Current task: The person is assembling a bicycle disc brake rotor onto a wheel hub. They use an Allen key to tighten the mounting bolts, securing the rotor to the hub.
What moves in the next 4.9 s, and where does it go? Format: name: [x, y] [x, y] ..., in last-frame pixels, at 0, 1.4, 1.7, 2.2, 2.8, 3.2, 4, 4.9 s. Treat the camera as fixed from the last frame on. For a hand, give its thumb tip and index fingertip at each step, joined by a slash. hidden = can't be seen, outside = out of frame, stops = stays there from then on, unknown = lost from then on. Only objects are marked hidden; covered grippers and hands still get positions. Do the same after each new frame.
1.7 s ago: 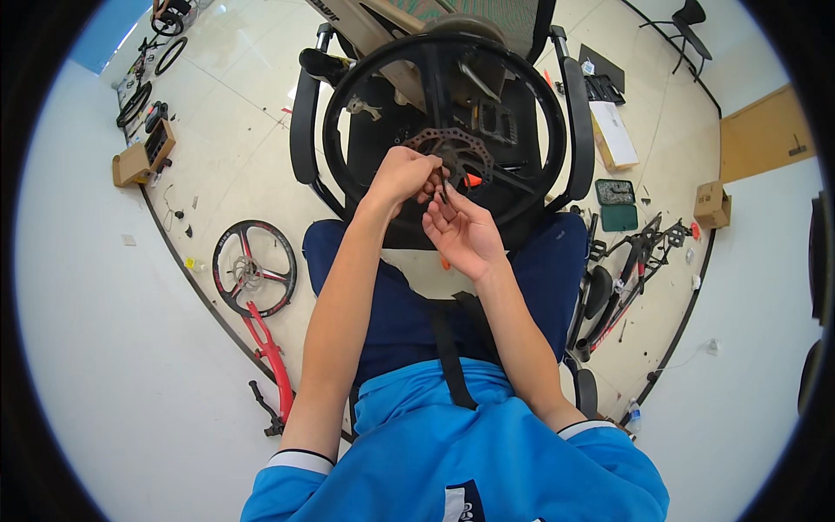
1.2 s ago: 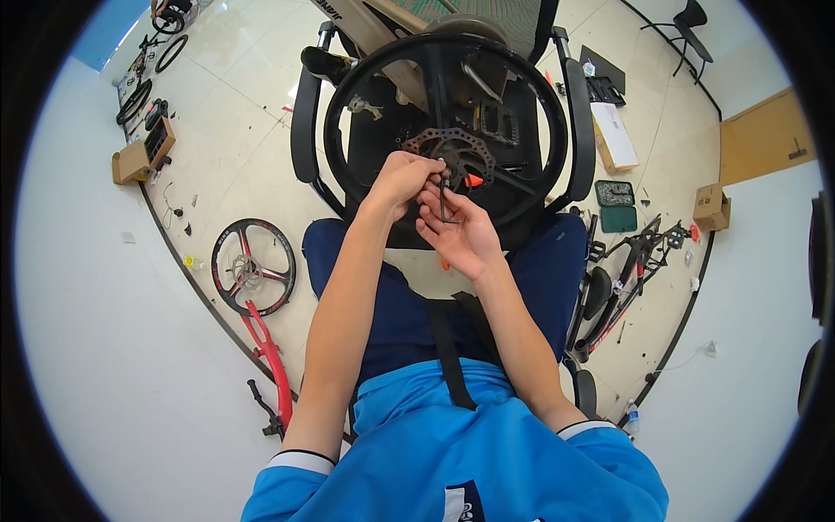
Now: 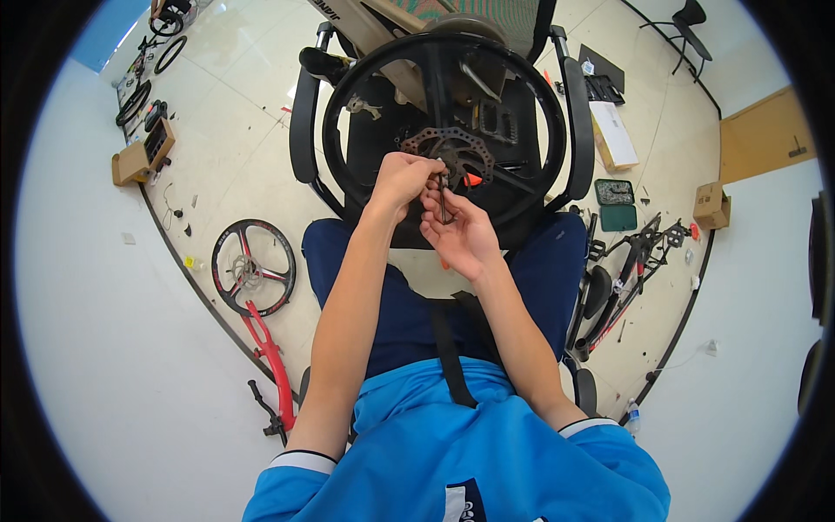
metal disc brake rotor: [446, 158] [446, 158] [446, 158] [446, 158] [445, 172] [447, 198] [443, 173] [445, 165]
black Allen key: [442, 198] [489, 257] [481, 264] [492, 241] [505, 219] [516, 200] hidden hidden
left hand: [442, 164]/[444, 173] [434, 217]/[430, 214] [440, 211]/[434, 191] [408, 214]/[406, 211] [383, 159]/[407, 178] [396, 208]/[386, 192] [406, 177]/[404, 171] [410, 159]/[407, 152]
right hand: [450, 188]/[435, 193] [491, 252]/[485, 256] [482, 250]/[476, 254] [490, 242]/[486, 244] [503, 165]/[487, 181] [500, 195]/[505, 176] [486, 178]/[489, 174] [479, 181]/[479, 178]

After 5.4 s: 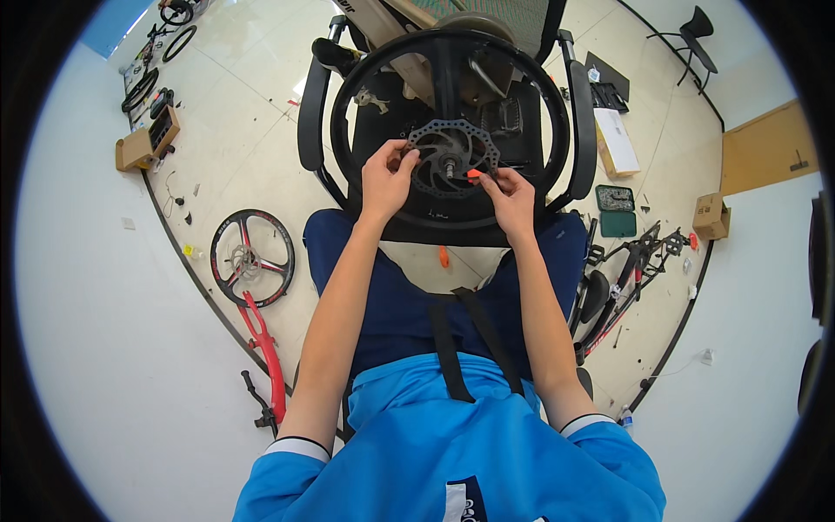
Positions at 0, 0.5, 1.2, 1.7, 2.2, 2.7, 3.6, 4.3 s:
black Allen key: hidden hidden hidden hidden [464, 241] [471, 243] [474, 259] [478, 247]
small rotor bolt: hidden hidden hidden hidden hidden [456, 230] [466, 227] [470, 215]
left hand: [415, 153]/[411, 147] [413, 165]/[409, 160] [438, 218]/[431, 205] [430, 224]/[427, 221] [450, 242]/[445, 240] [450, 233]/[453, 229] [458, 221]/[463, 217] [463, 221]/[466, 220]
right hand: [483, 176]/[484, 174] [483, 176]/[485, 176] [482, 178]/[484, 179] [486, 179]/[489, 180] [460, 243]/[461, 242] [459, 240]/[461, 235] [473, 240]/[467, 241] [473, 222]/[477, 228]

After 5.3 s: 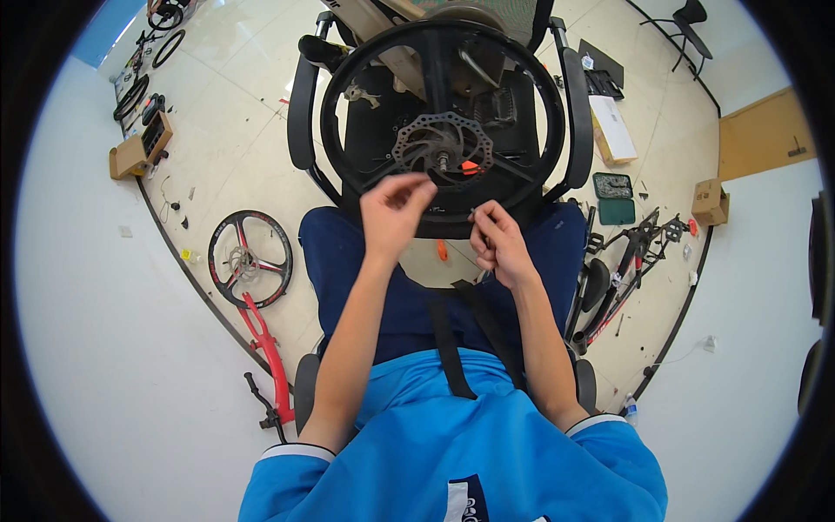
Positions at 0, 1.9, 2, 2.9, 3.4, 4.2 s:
black Allen key: [481, 248] hidden hidden [465, 188] [463, 184] [455, 180]
small rotor bolt: [472, 211] [456, 147] [455, 147] [454, 150] [453, 149] hidden
left hand: [433, 191]/[428, 178] [431, 154]/[422, 149] [433, 164]/[426, 160] [468, 203]/[469, 210] [443, 161]/[444, 169] [447, 144]/[443, 159]
right hand: [479, 211]/[476, 221] [456, 148]/[455, 163] [457, 148]/[453, 164] [456, 153]/[455, 171] [456, 149]/[453, 168] [459, 151]/[449, 162]

